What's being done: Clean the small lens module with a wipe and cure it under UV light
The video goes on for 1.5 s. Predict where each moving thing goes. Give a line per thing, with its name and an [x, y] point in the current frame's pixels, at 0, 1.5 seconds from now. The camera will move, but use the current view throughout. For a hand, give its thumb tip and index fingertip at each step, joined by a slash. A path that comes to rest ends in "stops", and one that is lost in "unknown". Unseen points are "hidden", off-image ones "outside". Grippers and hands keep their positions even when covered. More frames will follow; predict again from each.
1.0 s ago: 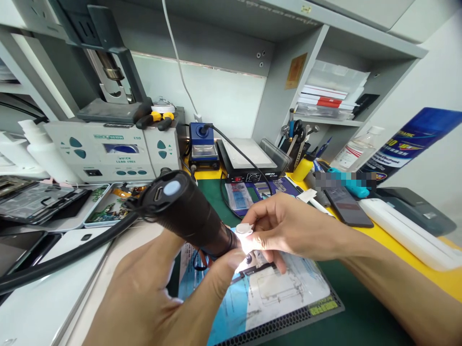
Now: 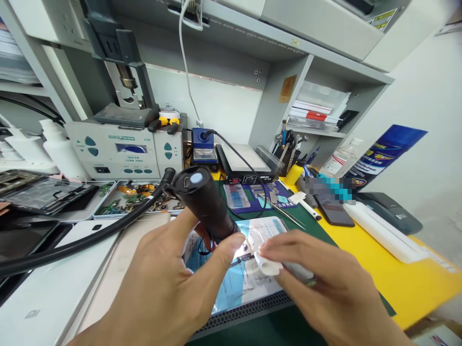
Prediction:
small white wipe: [267, 261] [251, 264]
right hand: [276, 260]/[263, 256] [269, 268]/[251, 268]

